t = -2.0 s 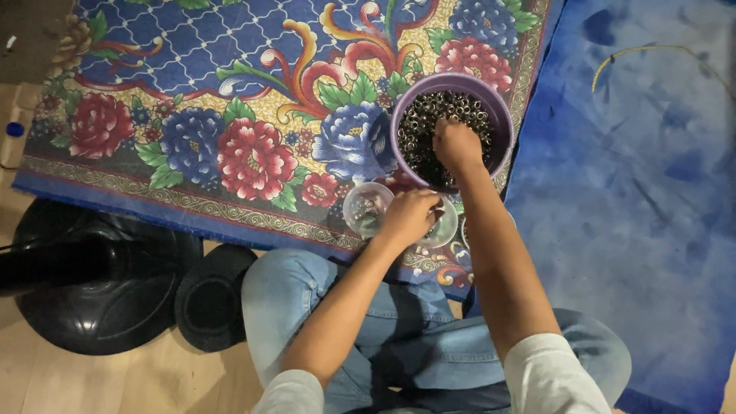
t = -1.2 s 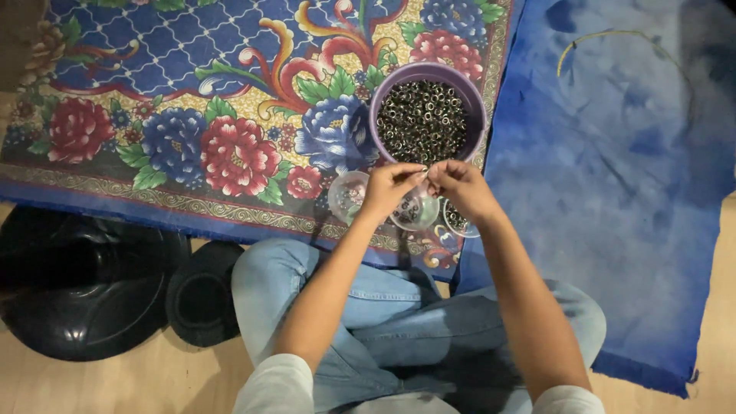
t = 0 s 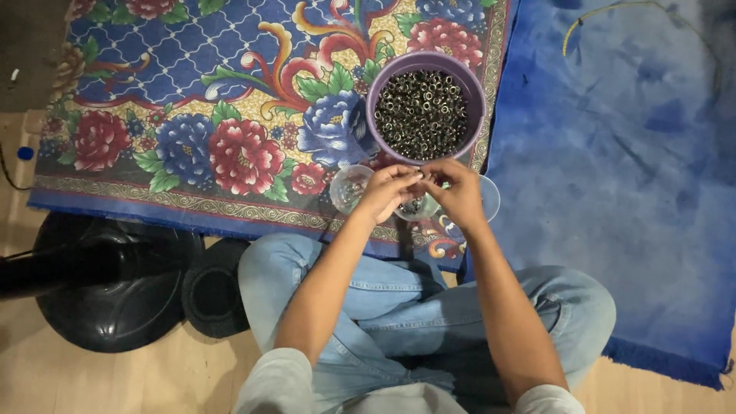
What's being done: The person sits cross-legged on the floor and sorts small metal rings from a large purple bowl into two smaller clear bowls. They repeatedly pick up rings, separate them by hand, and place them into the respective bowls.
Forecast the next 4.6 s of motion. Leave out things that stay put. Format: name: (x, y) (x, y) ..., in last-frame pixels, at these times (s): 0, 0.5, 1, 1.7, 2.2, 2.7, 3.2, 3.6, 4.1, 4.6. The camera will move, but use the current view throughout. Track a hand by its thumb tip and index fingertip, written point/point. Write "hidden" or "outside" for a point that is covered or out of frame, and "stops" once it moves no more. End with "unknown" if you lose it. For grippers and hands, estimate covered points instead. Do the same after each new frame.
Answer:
left hand: (418, 176)/(416, 172) (416, 176)/(414, 173) (409, 172)/(408, 168) (415, 175)/(411, 173) (411, 181)/(409, 176) (420, 193)/(422, 189) (419, 184)/(420, 178) (398, 134)/(399, 129) (388, 97)/(390, 97) (398, 103)/(398, 104)
right hand: (416, 182)/(421, 169) (425, 181)/(430, 164) (429, 181)/(429, 175) (418, 181)/(413, 172) (463, 198)/(466, 191) (430, 194)/(425, 186) (462, 187)/(461, 180) (455, 190)/(456, 181) (444, 179)/(448, 173) (445, 172)/(450, 168)

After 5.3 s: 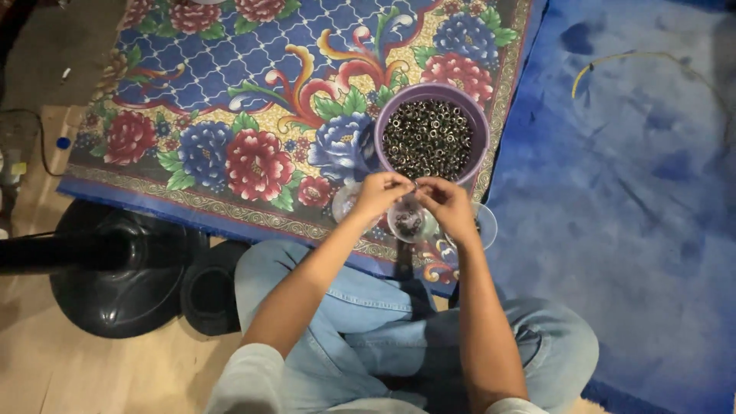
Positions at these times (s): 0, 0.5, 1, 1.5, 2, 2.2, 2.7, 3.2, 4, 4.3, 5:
small stuck-together metal rings: (414, 186) (399, 193) (407, 195) (413, 203) hidden hidden hidden hidden hidden hidden hidden
small metal ring: hidden hidden hidden hidden hidden hidden hidden hidden (444, 197) (424, 206) hidden
left hand: (410, 186)/(411, 181) (397, 194)/(394, 191) (404, 195)/(401, 190) (412, 205)/(411, 200) (409, 205)/(411, 201) (408, 202)/(408, 200) (409, 195)/(408, 194) (407, 194)/(406, 192) (406, 197)/(405, 195) (418, 211)/(420, 204) (410, 176)/(412, 173)
right hand: (412, 196)/(415, 178) (418, 202)/(415, 196) (416, 219)/(414, 210) (415, 204)/(413, 195) (458, 213)/(455, 209) (461, 218)/(461, 213) (440, 161)/(442, 150) (441, 148)/(438, 142) (441, 199)/(447, 192) (419, 213)/(423, 199) (463, 220)/(472, 210)

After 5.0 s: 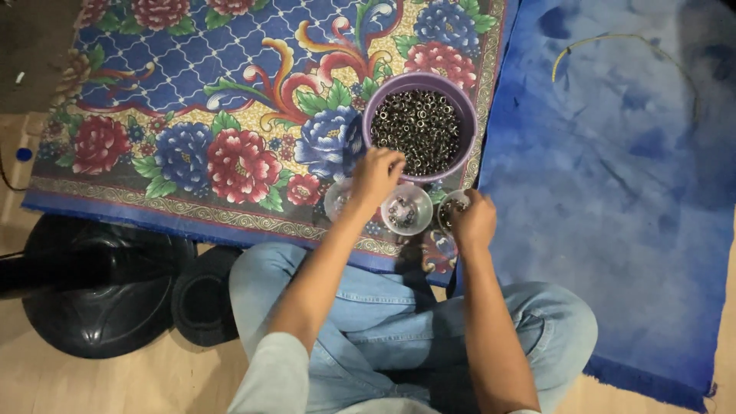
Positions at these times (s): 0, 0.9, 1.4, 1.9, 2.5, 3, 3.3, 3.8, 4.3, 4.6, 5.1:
small metal ring: hidden hidden (393, 149) (409, 201) hidden hidden hidden hidden hidden hidden hidden
small metal ring: hidden hidden hidden hidden hidden hidden hidden hidden (387, 137) (395, 170) hidden
left hand: (403, 165)/(404, 162) (396, 132)/(396, 126) (391, 155)/(395, 151) (409, 207)/(412, 202) (414, 208)/(414, 204) (391, 150)/(391, 147) (392, 148)/(391, 146) (387, 144)/(390, 148) (396, 139)/(394, 137) (396, 177)/(398, 166) (408, 218)/(405, 211)
right hand: (457, 206)/(465, 195) (446, 194)/(452, 189) (442, 196)/(449, 191) stops

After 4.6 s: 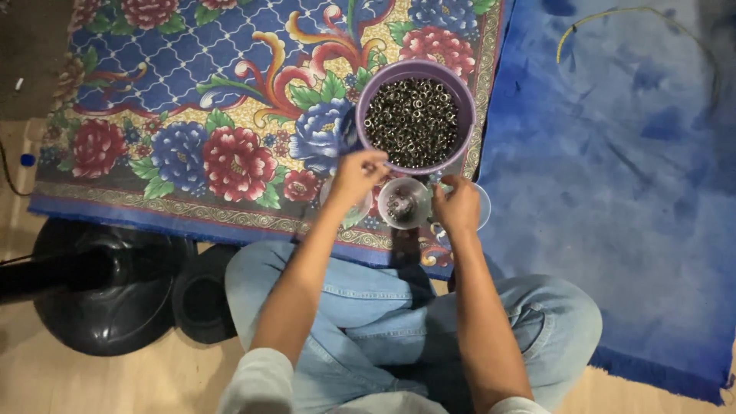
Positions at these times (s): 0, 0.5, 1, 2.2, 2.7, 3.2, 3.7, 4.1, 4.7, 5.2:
small stuck-together metal rings: hidden hidden hidden (391, 134) (405, 198) (409, 197) (432, 188) (417, 192) (410, 195) (410, 198)
left hand: (387, 172)/(389, 160) (402, 213)/(399, 206) (385, 132)/(390, 131) (389, 142)/(392, 132) (401, 210)/(403, 197) (404, 206)/(405, 196) (394, 187)/(393, 182) (407, 201)/(411, 188) stops
right hand: (436, 187)/(442, 182) (433, 188)/(440, 183) (434, 187)/(441, 181) (430, 185)/(436, 179) (404, 200)/(403, 188) (410, 197)/(409, 199) (431, 188)/(437, 179) (421, 193)/(424, 187) (414, 199)/(413, 193) (414, 202)/(412, 195)

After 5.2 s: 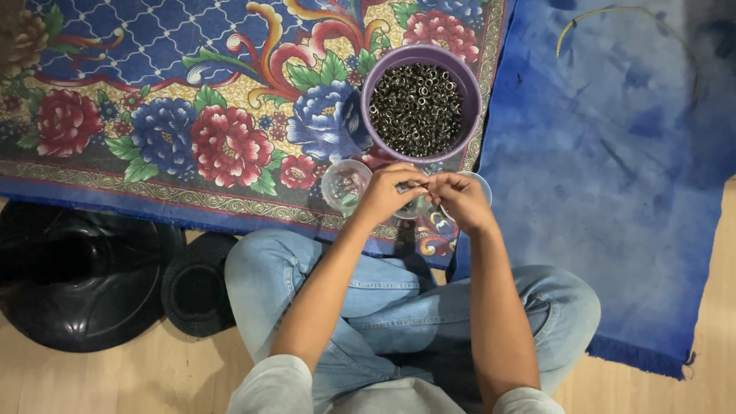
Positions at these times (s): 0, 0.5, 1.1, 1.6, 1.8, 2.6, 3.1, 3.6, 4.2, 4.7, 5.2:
small stuck-together metal rings: (427, 185) (426, 187) (426, 189) (435, 174) (435, 175) (432, 181) (468, 187) hidden hidden hidden hidden
small metal ring: hidden hidden hidden hidden hidden hidden hidden hidden hidden (429, 126) (414, 178)
left hand: (424, 191)/(428, 180) (421, 192)/(424, 183) (421, 196)/(424, 187) (411, 171)/(412, 165) (410, 171)/(410, 162) (347, 178)/(351, 181) (358, 169)/(357, 162) (362, 162)/(362, 153) (372, 186)/(369, 169) (382, 179)/(378, 163) (413, 183)/(412, 173)
right hand: (430, 190)/(427, 182) (426, 191)/(424, 182) (426, 190)/(422, 184) (438, 178)/(435, 171) (438, 180)/(435, 174) (439, 180)/(438, 177) (468, 187)/(470, 182) (474, 163)/(481, 159) (433, 123)/(431, 115) (426, 129)/(432, 121) (408, 184)/(410, 174)

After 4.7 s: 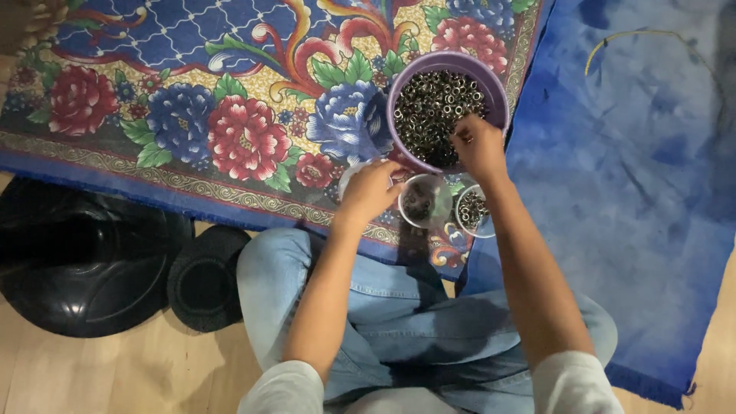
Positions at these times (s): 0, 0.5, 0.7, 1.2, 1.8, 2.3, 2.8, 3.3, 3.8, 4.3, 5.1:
small metal ring: (455, 136) (439, 189) (436, 193) hidden hidden hidden hidden hidden hidden hidden hidden
left hand: (405, 187)/(401, 170) (438, 194)/(437, 184) (435, 199)/(436, 192) (420, 190)/(418, 182) (417, 182)/(417, 174) (414, 179)/(413, 171) (414, 178)/(414, 171) (428, 168)/(431, 161) (428, 185)/(431, 174) (428, 181)/(429, 172) (433, 188)/(435, 178)
right hand: (452, 139)/(459, 131) (432, 195)/(438, 186) (432, 201)/(437, 193) (475, 198)/(483, 192) (472, 173)/(475, 166) (453, 149)/(456, 147) (449, 147)/(450, 145) (440, 175)/(443, 169) (435, 190)/(436, 174) (436, 191)/(438, 182) (438, 191)/(443, 175)

